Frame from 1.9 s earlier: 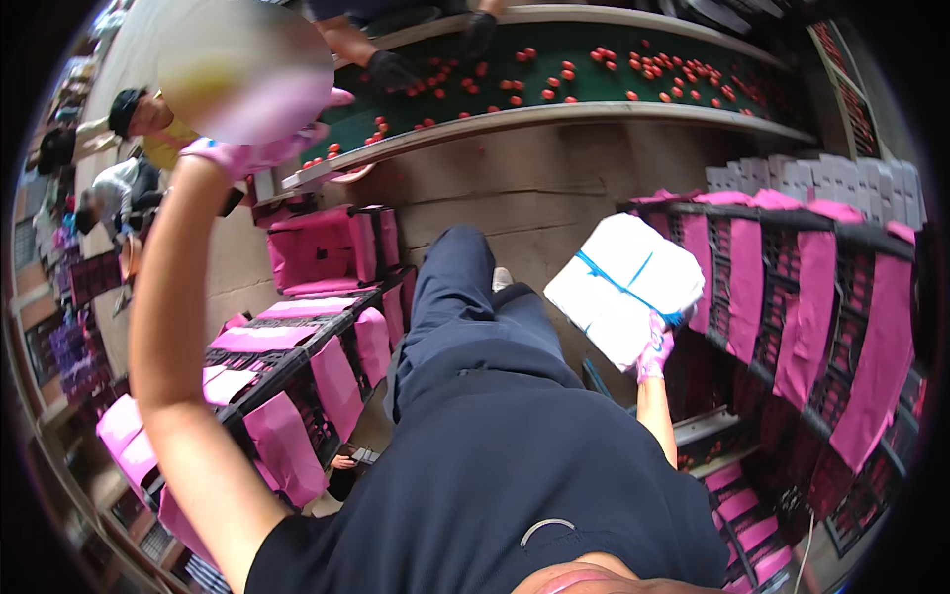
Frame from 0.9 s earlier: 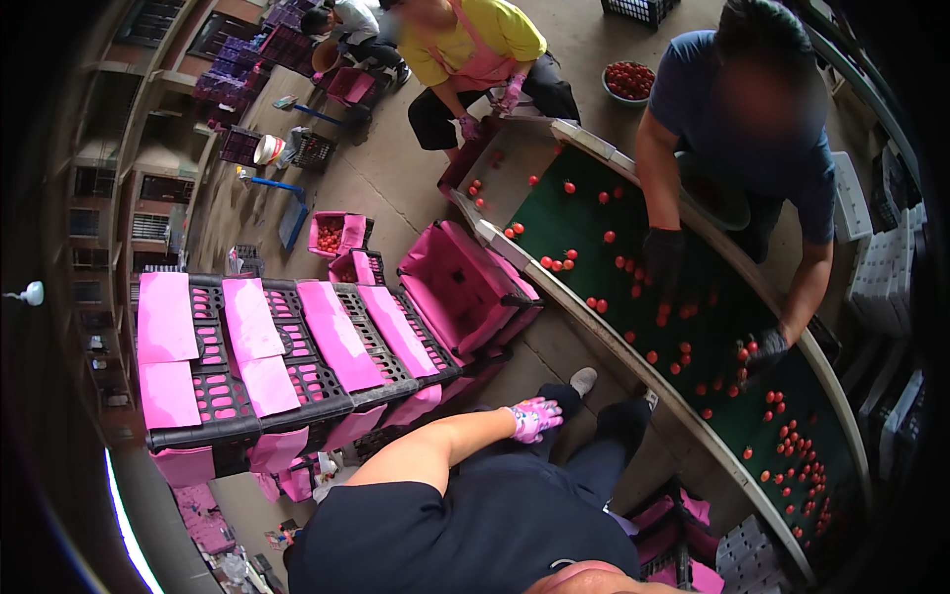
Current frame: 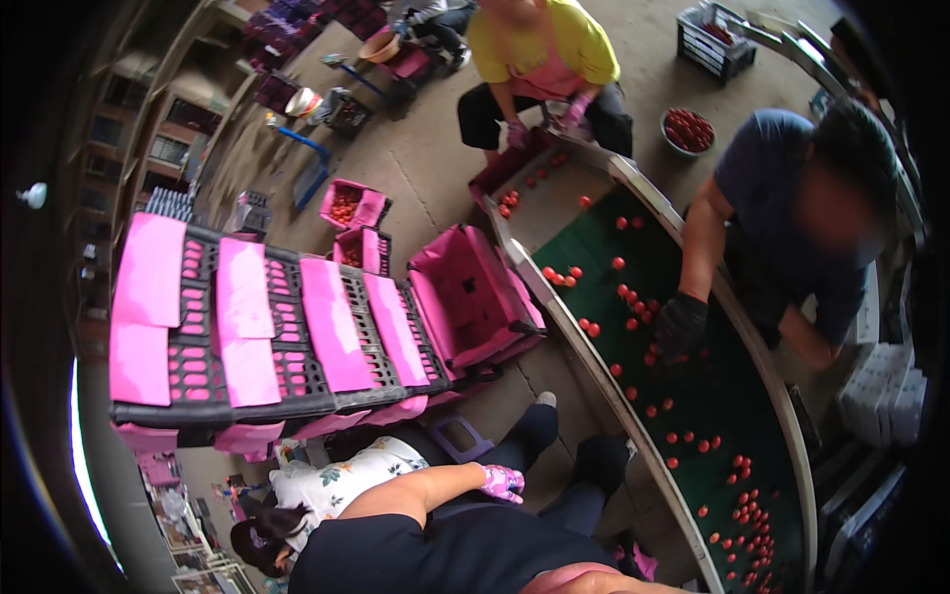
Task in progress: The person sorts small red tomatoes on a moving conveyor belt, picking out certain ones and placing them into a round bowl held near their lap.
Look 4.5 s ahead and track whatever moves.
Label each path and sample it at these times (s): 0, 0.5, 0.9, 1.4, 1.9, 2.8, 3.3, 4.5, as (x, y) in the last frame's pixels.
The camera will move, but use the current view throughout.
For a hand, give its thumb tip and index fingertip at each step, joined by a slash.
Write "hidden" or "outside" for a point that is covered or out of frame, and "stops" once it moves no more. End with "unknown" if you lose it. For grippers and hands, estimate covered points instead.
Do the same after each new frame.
left hand: (519, 502)/(520, 492) (532, 471)/(546, 459) (530, 468)/(536, 459) (557, 457)/(565, 454) (667, 504)/(673, 511) (717, 505)/(717, 503) (712, 500)/(715, 500) (702, 517)/(713, 509)
right hand: (634, 463)/(642, 457) (590, 525)/(596, 525) (602, 495)/(608, 493) (609, 478)/(613, 472) (727, 503)/(738, 496) (763, 506)/(759, 499) (766, 526)/(766, 513) (719, 572)/(727, 570)

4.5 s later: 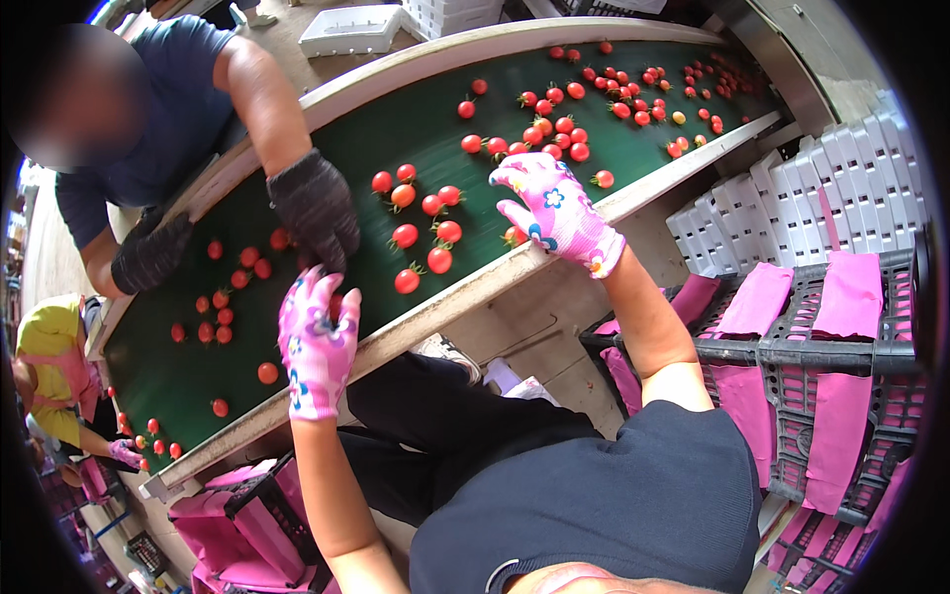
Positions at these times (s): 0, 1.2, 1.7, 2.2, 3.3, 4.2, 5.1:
handful of small red tomatoes: hidden (303, 337) (311, 315) (384, 284) (384, 285) (405, 284) (326, 302)
left hand: (349, 297)/(333, 279) (283, 309)/(277, 285) (304, 293)/(293, 269) (406, 261)/(404, 241) (410, 262)/(412, 248) (424, 265)/(426, 246) (453, 264)/(459, 247)
right hand: (505, 200)/(500, 180) (508, 194)/(497, 166) (481, 186)/(463, 152) (546, 162)/(543, 124) (564, 174)/(558, 153) (544, 122)/(535, 99) (336, 168)/(313, 146)

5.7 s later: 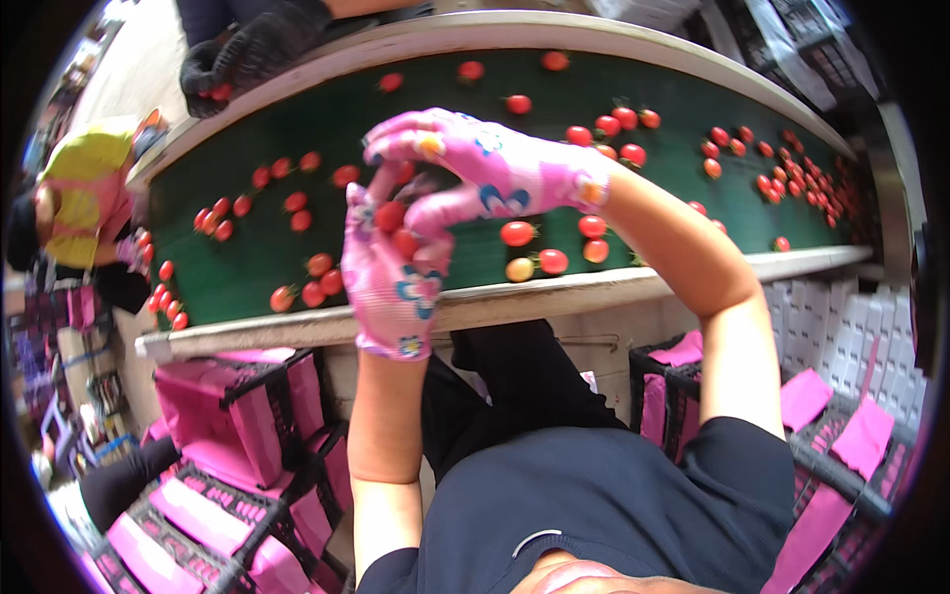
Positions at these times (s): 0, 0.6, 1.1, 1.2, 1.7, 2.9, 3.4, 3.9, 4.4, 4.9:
handful of small red tomatoes: (396, 223) (383, 242) (399, 241) (396, 244) (402, 251) (395, 254) (417, 251) (385, 263) (396, 267) (410, 262)
left hand: (361, 193)/(404, 165) (352, 210)/(381, 191) (369, 211)/(397, 189) (368, 215)/(396, 189) (379, 211)/(399, 194) (381, 207)/(391, 191) (410, 200)/(423, 196) (338, 234)/(360, 214) (344, 238)/(359, 219) (371, 228)/(384, 206)
right hand: (418, 192)/(394, 140) (563, 267)/(531, 230) (602, 261)/(585, 218) (628, 239)/(620, 200) (628, 198)/(620, 152) (679, 229)/(675, 195) (720, 207)/(730, 185) (638, 180)/(633, 132) (608, 192)/(604, 145) (683, 184)/(702, 143)

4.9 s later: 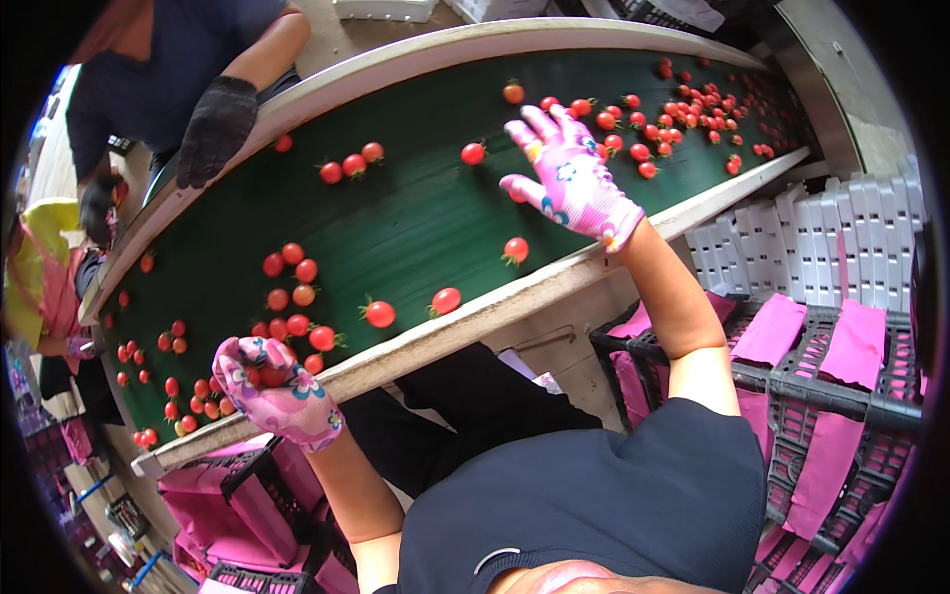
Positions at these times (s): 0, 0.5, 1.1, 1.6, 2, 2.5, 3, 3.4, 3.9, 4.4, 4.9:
handful of small red tomatoes: (266, 374) (277, 366) (276, 367) (278, 366) (282, 363) (283, 349) (282, 352) (305, 335) (439, 267) (441, 302) (472, 293)
left hand: (226, 361)/(232, 338) (235, 356)/(239, 327) (231, 351)/(235, 324) (263, 343)/(251, 323) (245, 339)/(254, 323) (245, 346)/(249, 325) (250, 336)/(255, 315) (278, 314)/(285, 290) (408, 227)/(454, 209) (396, 260)/(450, 267) (463, 274)/(471, 245)
right hand: (511, 181)/(517, 127) (541, 199)/(535, 164) (575, 174)/(584, 128) (570, 236)/(562, 193) (591, 191)/(584, 155) (510, 222)/(488, 184) (556, 216)/(549, 172) (620, 144)/(625, 130) (500, 215)/(500, 146) (536, 239)/(522, 183) (570, 50)/(587, 41)

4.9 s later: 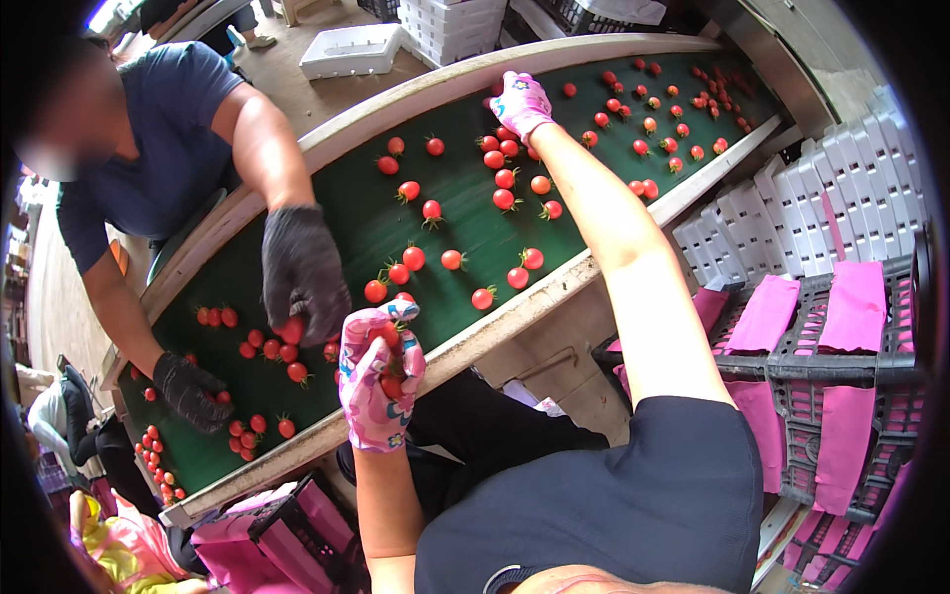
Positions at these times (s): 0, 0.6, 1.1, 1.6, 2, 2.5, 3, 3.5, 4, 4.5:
handful of small red tomatoes: (389, 356) (373, 345) (363, 353) (331, 365) (285, 412) (287, 404) (297, 408) (311, 401) stops
left hand: (379, 343)/(383, 319) (330, 321)/(363, 305) (320, 335)/(355, 324) (292, 371)/(307, 345) (250, 426)/(260, 394) (253, 411)/(262, 377) (267, 411)/(277, 381) (278, 394)/(295, 370) stops
right hand: (489, 98)/(505, 83) (380, 361)/(349, 310) (465, 324)/(444, 283) (483, 228)/(477, 176) (407, 243)/(392, 200) (468, 217)/(468, 167) (507, 256)/(503, 213) (489, 179)/(493, 138) (472, 204)/(477, 167) (548, 172)/(556, 142)

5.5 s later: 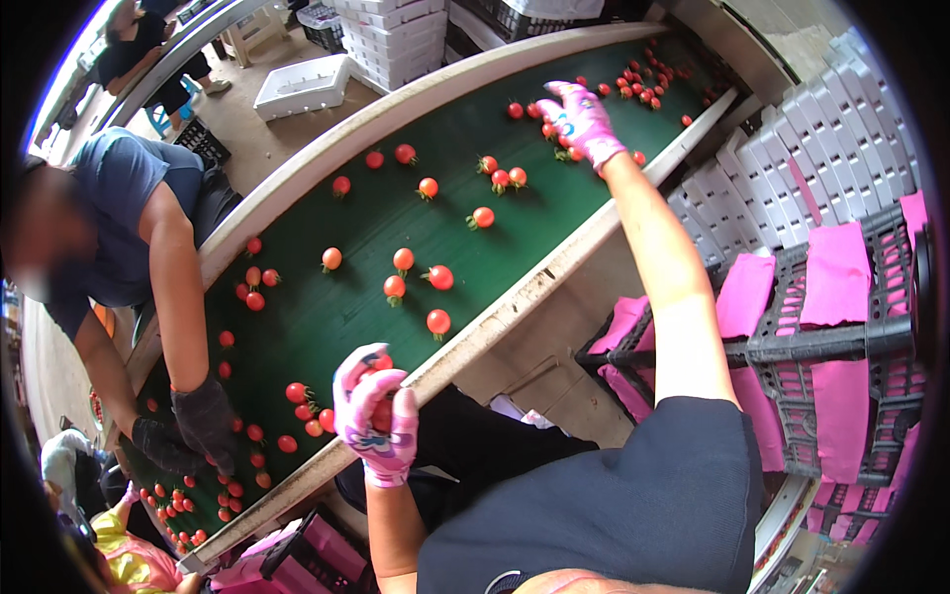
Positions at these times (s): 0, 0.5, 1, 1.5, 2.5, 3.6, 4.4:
handful of small red tomatoes: (380, 398) (391, 395) (365, 395) (341, 550) (245, 464) hidden hidden
left hand: (395, 389)/(392, 373) (419, 372)/(399, 361) (321, 397)/(311, 359) (323, 561)/(314, 549) (249, 488)/(262, 470) (340, 535)/(332, 520) (386, 368)/(371, 340)
right hand: (542, 104)/(554, 87) (538, 90)/(536, 79) (338, 359)/(296, 374) (366, 404)/(307, 416) (388, 395)/(336, 385) (412, 316)/(386, 272) (404, 317)/(386, 273)

